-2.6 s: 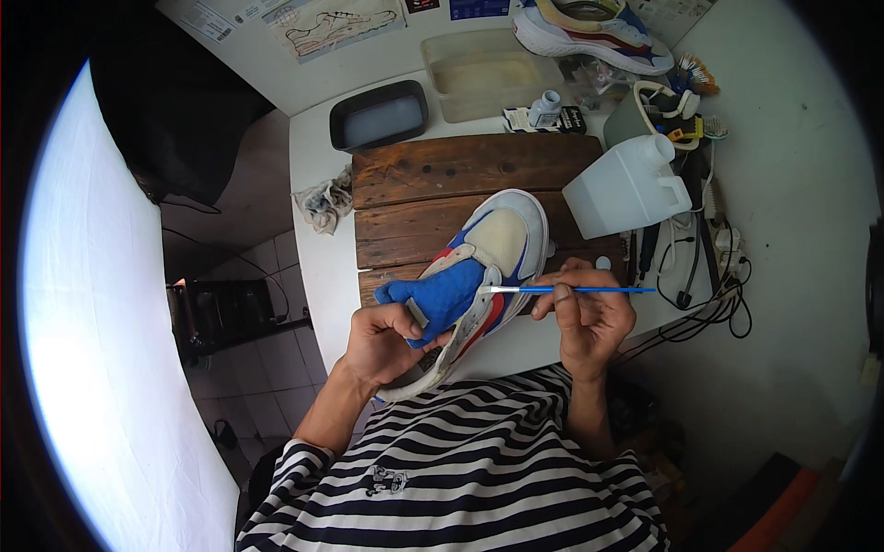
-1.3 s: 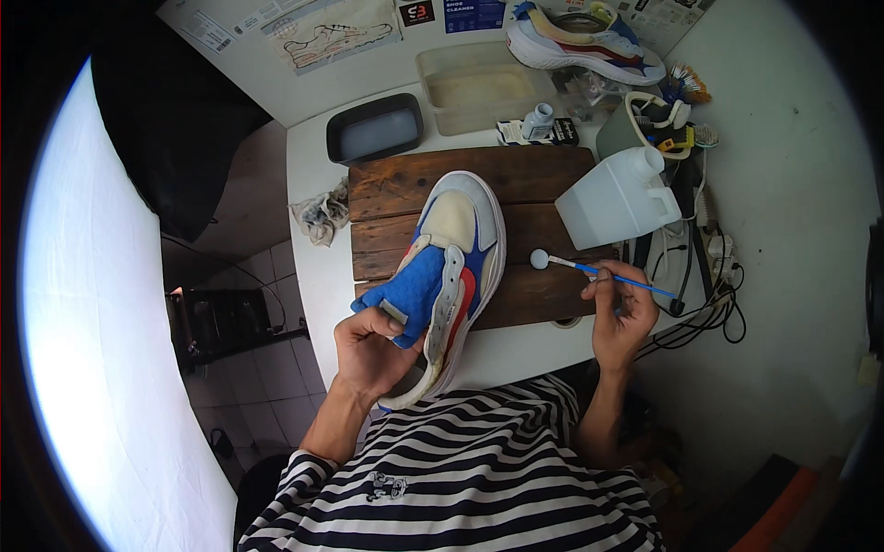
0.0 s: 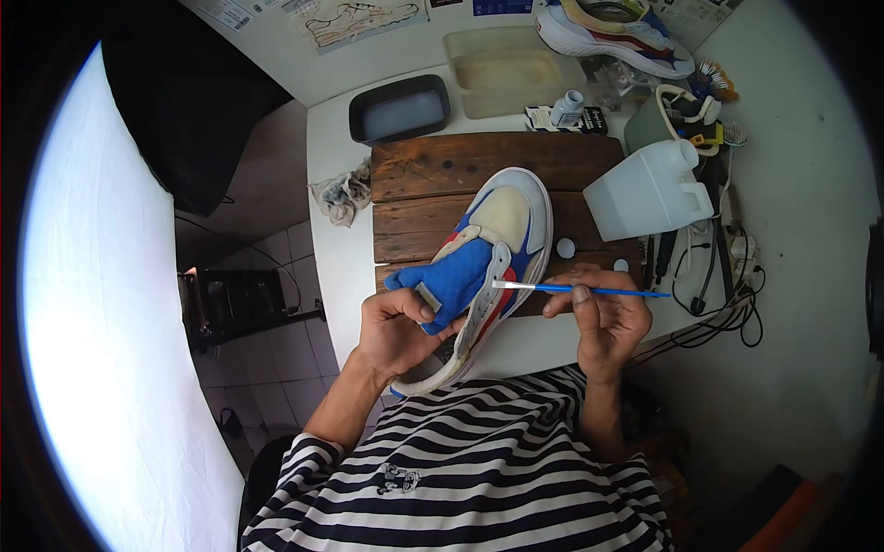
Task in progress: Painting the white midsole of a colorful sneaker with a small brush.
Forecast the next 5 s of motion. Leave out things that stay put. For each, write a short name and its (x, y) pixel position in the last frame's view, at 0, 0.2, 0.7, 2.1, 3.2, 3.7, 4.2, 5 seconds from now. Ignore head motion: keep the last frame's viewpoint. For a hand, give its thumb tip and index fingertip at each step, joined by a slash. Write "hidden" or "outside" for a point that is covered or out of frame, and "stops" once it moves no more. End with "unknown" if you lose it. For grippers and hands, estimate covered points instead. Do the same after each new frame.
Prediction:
small blue paintbrush: (580, 290) (576, 289) (571, 289) (561, 307) (624, 268) (555, 296) (553, 284) (556, 292)
left hand: (417, 310)/(459, 273) (415, 310)/(457, 275) (417, 308)/(458, 273) (409, 309)/(452, 273) (402, 301)/(450, 259) (399, 301)/(452, 258) unknown
right hand: (580, 291)/(579, 278) (573, 290)/(573, 278) (567, 293)/(566, 278) (555, 305)/(558, 294) (609, 263)/(616, 256) (555, 296)/(551, 281) (553, 285)/(550, 273) (554, 295)/(553, 280)

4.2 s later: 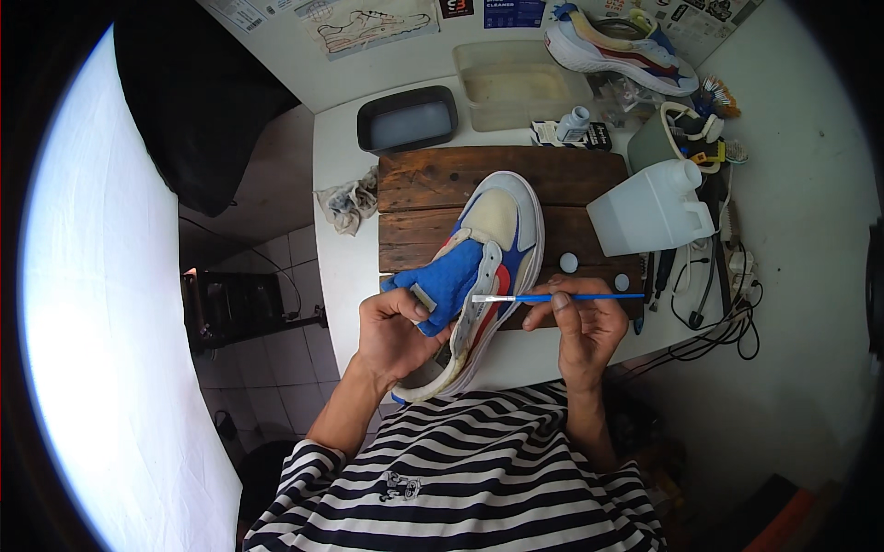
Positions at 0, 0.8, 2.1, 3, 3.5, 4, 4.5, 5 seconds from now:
small blue paintbrush: (558, 297) (561, 305) (550, 336) (552, 327) (569, 298) (593, 308) (578, 331) (571, 342)
right hand: (558, 298)/(555, 286) (559, 307)/(558, 293) (536, 337)/(546, 327) (548, 325)/(550, 314) (564, 299)/(567, 289) (577, 303)/(586, 292) (557, 319)/(563, 311) (552, 331)/(558, 324)

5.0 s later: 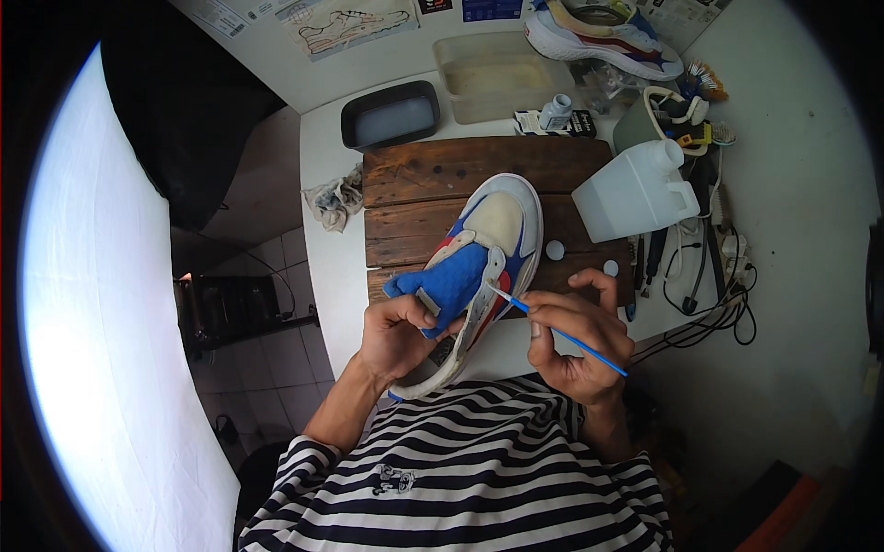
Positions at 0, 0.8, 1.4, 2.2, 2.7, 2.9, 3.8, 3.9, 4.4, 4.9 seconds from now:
white, blue and red sneaker: (471, 280) (474, 283) (469, 279) (460, 276) (459, 276) (458, 276) (454, 274) (454, 274) (455, 274) (439, 254)
small blue paintbrush: (557, 328) (586, 281) (556, 326) (519, 360) (537, 339) (531, 357) (507, 379) (506, 388) (502, 387) (610, 274)
left hand: (420, 315)/(454, 280) (423, 321)/(457, 283) (407, 314)/(445, 277) (395, 300)/(447, 256) (392, 294)/(446, 257) (393, 293)/(446, 257) (396, 287)/(446, 245) (396, 285)/(445, 247) (401, 286)/(450, 247) (423, 259)/(441, 218)
right hand: (537, 319)/(541, 311) (562, 281)/(566, 274) (537, 309)/(541, 302) (506, 340)/(508, 334) (512, 332)/(518, 324) (505, 343)/(511, 334) (492, 373)/(496, 369) (486, 382)/(492, 377) (481, 388)/(489, 377) (600, 271)/(607, 261)

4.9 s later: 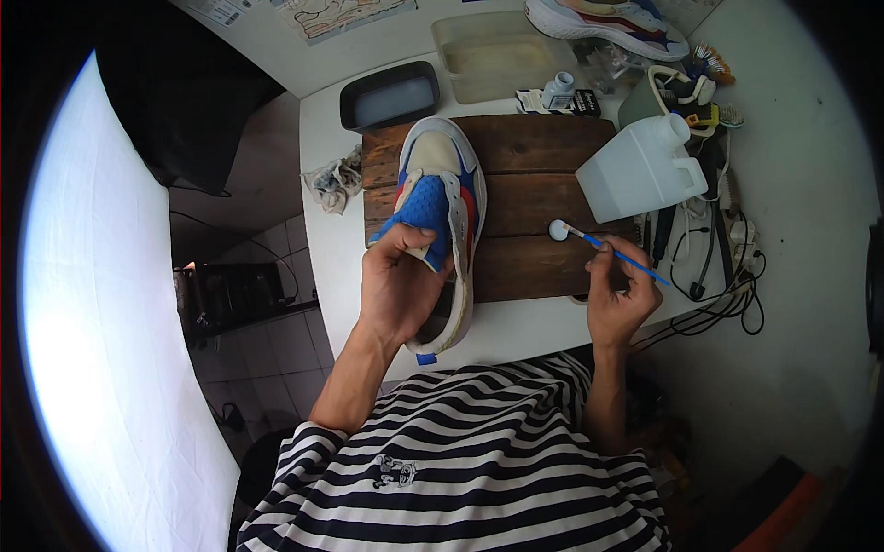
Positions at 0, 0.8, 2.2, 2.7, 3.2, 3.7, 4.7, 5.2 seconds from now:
white, blue and red sneaker: (437, 232) (453, 231) stops
small blue paintbrush: (615, 254) (618, 255) (556, 272) (556, 274) (557, 277) (555, 279) (553, 288) (559, 287)
left hand: (420, 236)/(440, 196) (449, 222)/(459, 209) (453, 224)/(469, 201) stops
right hand: (604, 251)/(611, 241) (600, 247)/(607, 236) (557, 273)/(558, 260) (560, 275)/(557, 261) (557, 277)/(557, 265) (557, 280)/(555, 269) (551, 286)/(553, 278) (554, 288)/(554, 281)

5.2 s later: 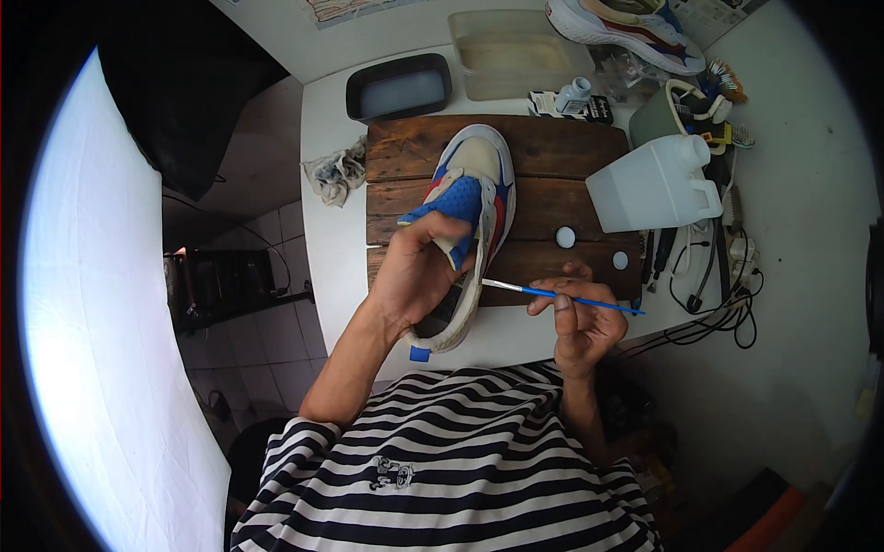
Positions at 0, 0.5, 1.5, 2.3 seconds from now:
small blue paintbrush: (564, 297) (615, 256) (617, 284) (572, 285)
left hand: (462, 226)/(476, 208) (461, 231)/(477, 192) (466, 258)/(475, 235) (466, 269)/(479, 242)
right hand: (558, 297)/(559, 290) (599, 251)/(607, 242) (629, 280)/(630, 270) (578, 281)/(573, 270)

